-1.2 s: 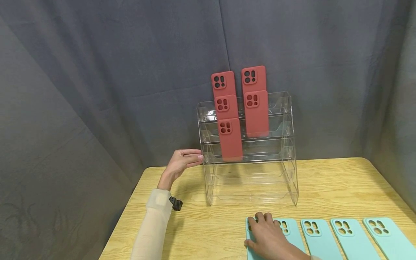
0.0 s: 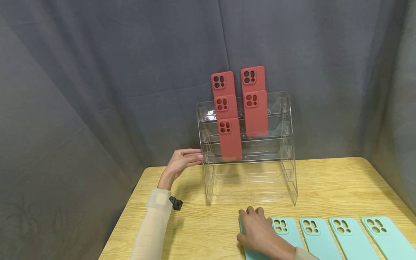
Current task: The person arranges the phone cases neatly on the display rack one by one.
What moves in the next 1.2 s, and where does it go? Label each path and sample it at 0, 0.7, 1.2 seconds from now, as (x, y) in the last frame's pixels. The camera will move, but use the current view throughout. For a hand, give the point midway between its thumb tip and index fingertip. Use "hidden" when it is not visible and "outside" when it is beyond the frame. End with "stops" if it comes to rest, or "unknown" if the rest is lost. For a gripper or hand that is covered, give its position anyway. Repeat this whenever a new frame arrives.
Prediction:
light turquoise phone case: (255, 240) (259, 178) (259, 137)
right hand: (238, 219) (247, 157) (250, 122)

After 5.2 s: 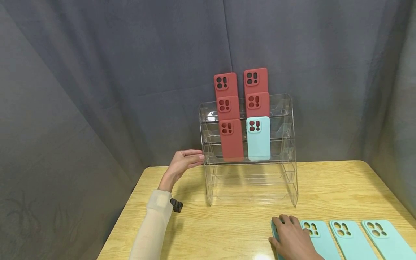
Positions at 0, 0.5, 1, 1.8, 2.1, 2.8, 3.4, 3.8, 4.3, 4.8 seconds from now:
light turquoise phone case: (286, 243) (285, 243) (266, 220) (237, 160) (235, 153) (232, 158) (233, 162) stops
right hand: (267, 225) (267, 225) (248, 192) (228, 143) (225, 139) (222, 144) (222, 149) (222, 148) (222, 149) (228, 151)

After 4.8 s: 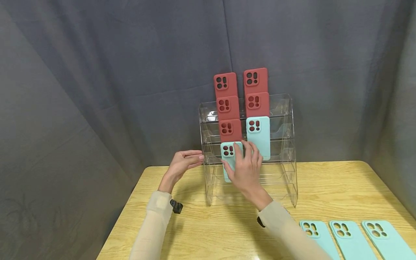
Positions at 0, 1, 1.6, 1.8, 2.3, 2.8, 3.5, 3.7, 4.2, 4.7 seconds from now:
light turquoise phone case: (322, 242) (322, 242) (315, 243) (315, 243) (315, 243) (313, 243) (283, 200) (275, 182) (264, 158) (260, 155)
right hand: (228, 151) (293, 211) (294, 225) (293, 226) (294, 223) (293, 220) (268, 174) (262, 160) (251, 142) (246, 141)

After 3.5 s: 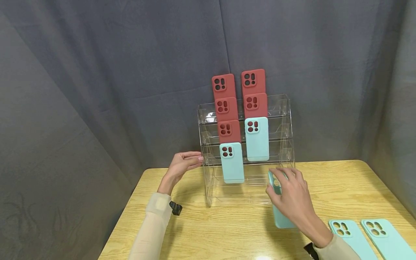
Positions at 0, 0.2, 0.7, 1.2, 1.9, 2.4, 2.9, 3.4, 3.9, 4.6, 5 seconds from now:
light turquoise phone case: (282, 200) (275, 182) (263, 158) (259, 155) (259, 161) stops
right hand: (267, 174) (261, 160) (250, 142) (245, 142) (245, 147) (250, 149) (281, 168) (304, 197) (320, 221) (323, 225) (323, 223)

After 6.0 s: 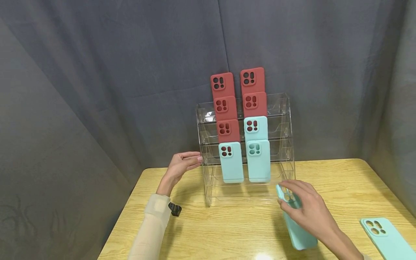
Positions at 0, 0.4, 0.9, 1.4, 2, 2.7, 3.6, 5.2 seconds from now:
light turquoise phone case: (296, 217) (261, 196) (243, 177) (234, 176) (235, 181) stops
right hand: (276, 189) (246, 172) (230, 160) (221, 163) (222, 166) (223, 169) (289, 183) unknown

